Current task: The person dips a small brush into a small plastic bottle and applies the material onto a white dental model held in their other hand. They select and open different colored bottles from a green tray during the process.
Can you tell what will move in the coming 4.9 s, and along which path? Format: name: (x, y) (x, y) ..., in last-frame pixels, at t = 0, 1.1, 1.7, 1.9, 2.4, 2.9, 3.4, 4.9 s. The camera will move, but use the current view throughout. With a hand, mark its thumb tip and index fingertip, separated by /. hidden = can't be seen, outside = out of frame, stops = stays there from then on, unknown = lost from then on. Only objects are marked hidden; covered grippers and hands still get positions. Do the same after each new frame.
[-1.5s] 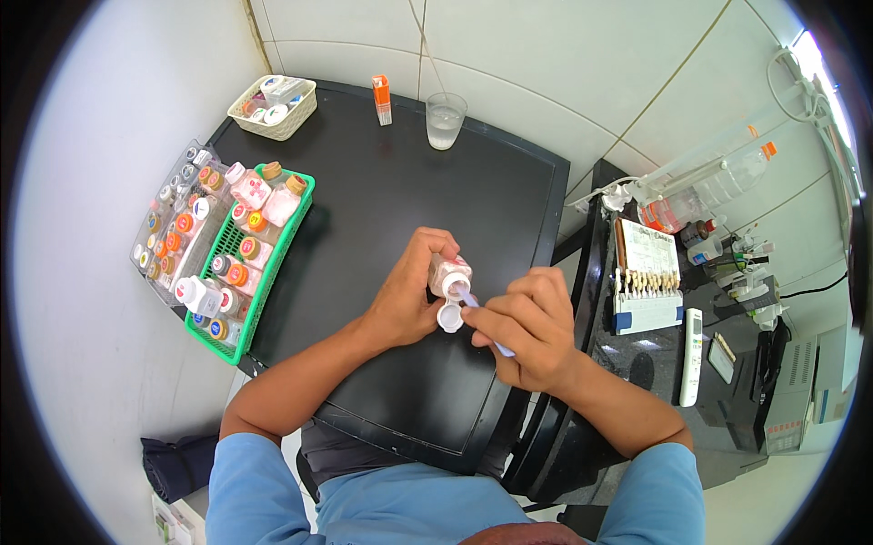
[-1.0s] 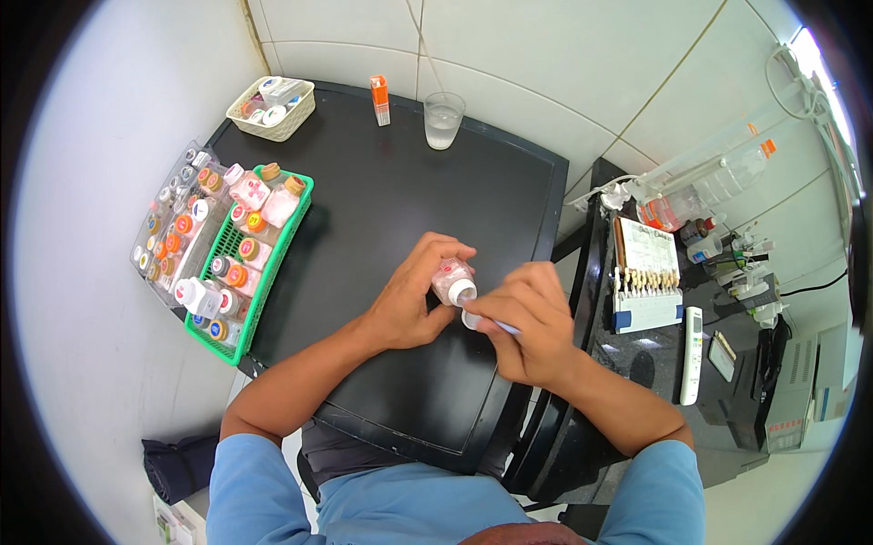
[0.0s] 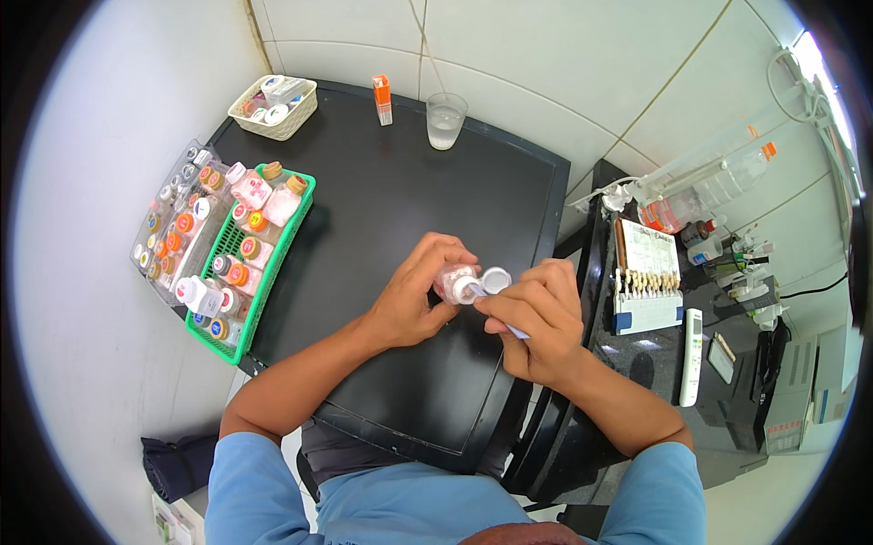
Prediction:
small bottle with white flip cap: (458, 283) (458, 286) (449, 267) (450, 269) (444, 269) (441, 257) (219, 213) hidden
thin lavender brush: (502, 313) (498, 308) (502, 279) (503, 278) (519, 248) (536, 229) (516, 237) (526, 266)
small bottle with tan flip cap: (256, 252) (256, 252) (256, 252) (256, 252) (256, 252) (256, 252) (256, 252) (271, 220)
left hand: (461, 302)/(471, 258) (476, 309)/(474, 265) (464, 291)/(463, 248) (463, 294)/(467, 245) (468, 295)/(454, 231) (473, 276)/(460, 221) (247, 224)/(230, 184) (272, 220)/(264, 198)
right hand: (477, 320)/(479, 302) (480, 310)/(477, 299) (486, 291)/(495, 270) (487, 287)/(491, 265) (554, 234)/(528, 231) (576, 208)/(545, 213) (557, 210)/(526, 218) (538, 223)/(519, 241)

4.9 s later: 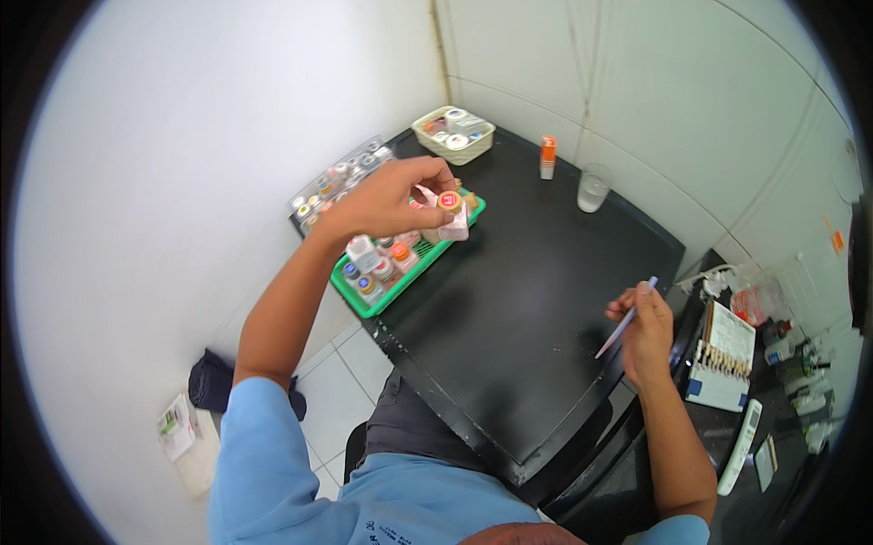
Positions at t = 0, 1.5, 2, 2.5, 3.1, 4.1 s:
thin lavender brush: (626, 319) (632, 314) (605, 334) (604, 326) (606, 328) (617, 317)
small bottle with tan flip cap: (452, 217) (563, 310) (571, 322) (570, 325) (570, 319) (572, 307)
left hand: (449, 218)/(445, 201) (562, 330)/(581, 299) (565, 340)/(592, 308) (562, 342)/(589, 308) (559, 336)/(586, 301) (569, 330)/(583, 294)
right hand: (644, 284)/(626, 297) (629, 320)/(624, 307) (583, 333)/(594, 322) (590, 326)/(593, 322) (585, 332)/(593, 318) (613, 324)/(607, 314)

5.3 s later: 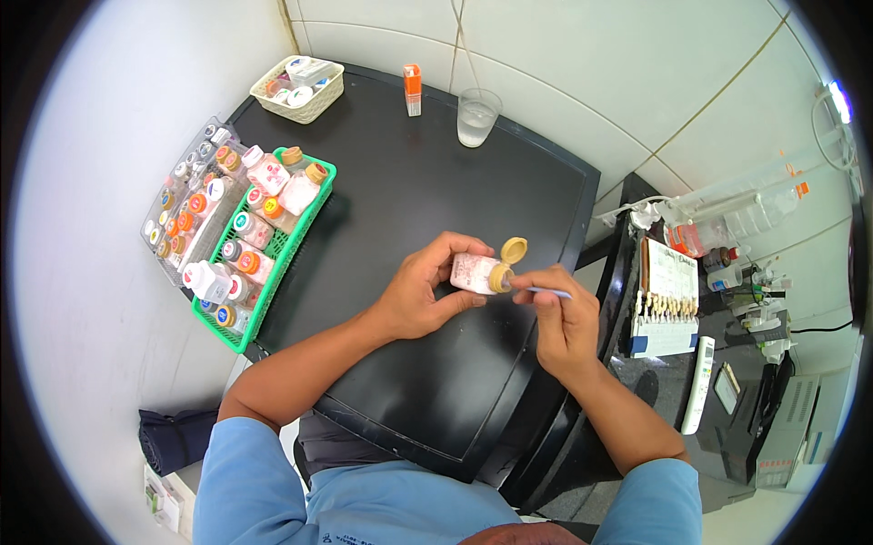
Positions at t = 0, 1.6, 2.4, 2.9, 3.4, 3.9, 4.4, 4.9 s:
thin lavender brush: (537, 289) (531, 298) (534, 293) (538, 294) (539, 293) (543, 300) (534, 295) (519, 309)
left hand: (482, 300)/(485, 251) (487, 318)/(481, 269) (481, 306)/(496, 257) (481, 302)/(476, 256) (482, 300)/(479, 254) (483, 304)/(487, 257) (489, 315)/(500, 251) (487, 307)/(469, 252)
right hand: (545, 290)/(525, 283) (525, 302)/(516, 295) (524, 293)/(514, 286) (536, 294)/(522, 284) (544, 308)/(529, 286) (540, 301)/(526, 290) (523, 294)/(513, 285) (507, 317)/(503, 297)

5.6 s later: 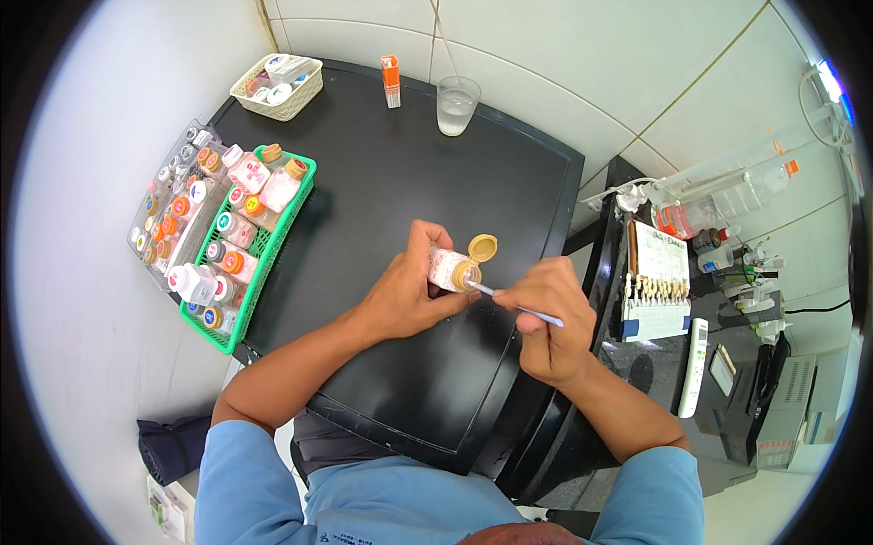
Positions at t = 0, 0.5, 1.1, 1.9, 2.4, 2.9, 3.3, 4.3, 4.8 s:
thin lavender brush: (514, 304) (506, 296) (511, 288) (512, 294) (503, 291) (503, 299) (511, 293) (512, 270) (490, 264)
left hand: (471, 295)/(449, 245) (467, 299)/(476, 244) (458, 290)/(474, 242) (466, 300)/(466, 245) (467, 298)/(464, 256) (469, 296)/(454, 247) (460, 292)/(464, 250) stops
right hand: (495, 314)/(494, 294) (490, 303)/(490, 284) (493, 297)/(491, 279) (493, 295)/(486, 283) (491, 298)/(488, 287) (486, 302)/(482, 289) (494, 295)/(489, 284) (501, 271)/(493, 264) (485, 267)/(477, 263)

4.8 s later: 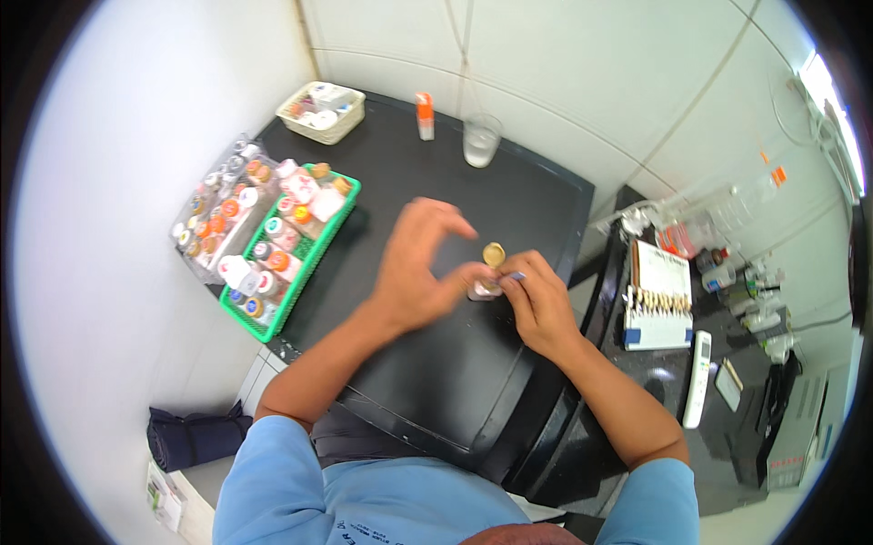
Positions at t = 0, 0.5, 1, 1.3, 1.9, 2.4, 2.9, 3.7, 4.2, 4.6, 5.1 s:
thin lavender brush: (509, 277) (510, 284) (512, 285) (512, 284) (511, 286) (511, 283) (511, 285) (506, 285) (506, 284) (514, 288) (512, 301)
left hand: (505, 302)/(491, 258) outside outside outside outside outside outside outside (480, 314)/(450, 254) (485, 309)/(481, 274) (479, 301)/(482, 266)
right hand: (504, 279)/(497, 276) (505, 286)/(497, 284) (509, 283)/(501, 282) (509, 284)/(501, 283) (508, 285)/(501, 282) (509, 283)/(503, 283) (512, 285)/(503, 283) (503, 288)/(493, 284) (504, 284)/(497, 279) (505, 291)/(502, 281) (497, 302)/(495, 290)

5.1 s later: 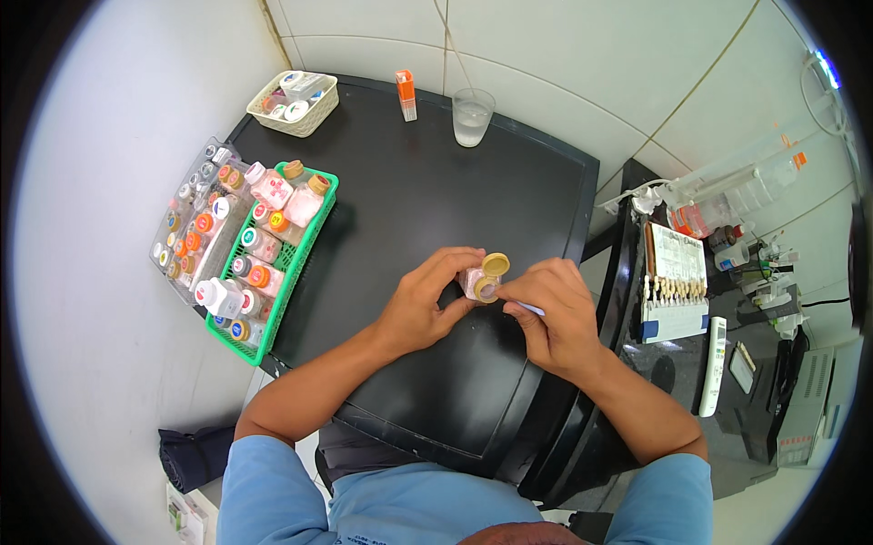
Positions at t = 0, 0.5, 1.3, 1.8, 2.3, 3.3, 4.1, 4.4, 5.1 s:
thin lavender brush: (520, 302) (518, 301) (513, 306) (514, 314) (521, 308) (508, 321) (512, 316) stops
small bottle with tan flip cap: (479, 283) (478, 282) (471, 285) (470, 300) (474, 291) stops
left hand: (481, 299)/(482, 261) (480, 303)/(483, 258) (485, 310)/(468, 264) (491, 319)/(480, 274) (477, 316)/(490, 273) (478, 299)/(482, 265) (484, 317)/(490, 269) (484, 312)/(483, 270) (476, 312)/(488, 263)
right hand: (503, 305)/(499, 292) (509, 304)/(504, 293) (503, 307)/(501, 294) (497, 315)/(496, 303) (510, 312)/(507, 304) (494, 332)/(492, 311) (499, 323)/(494, 308) stops

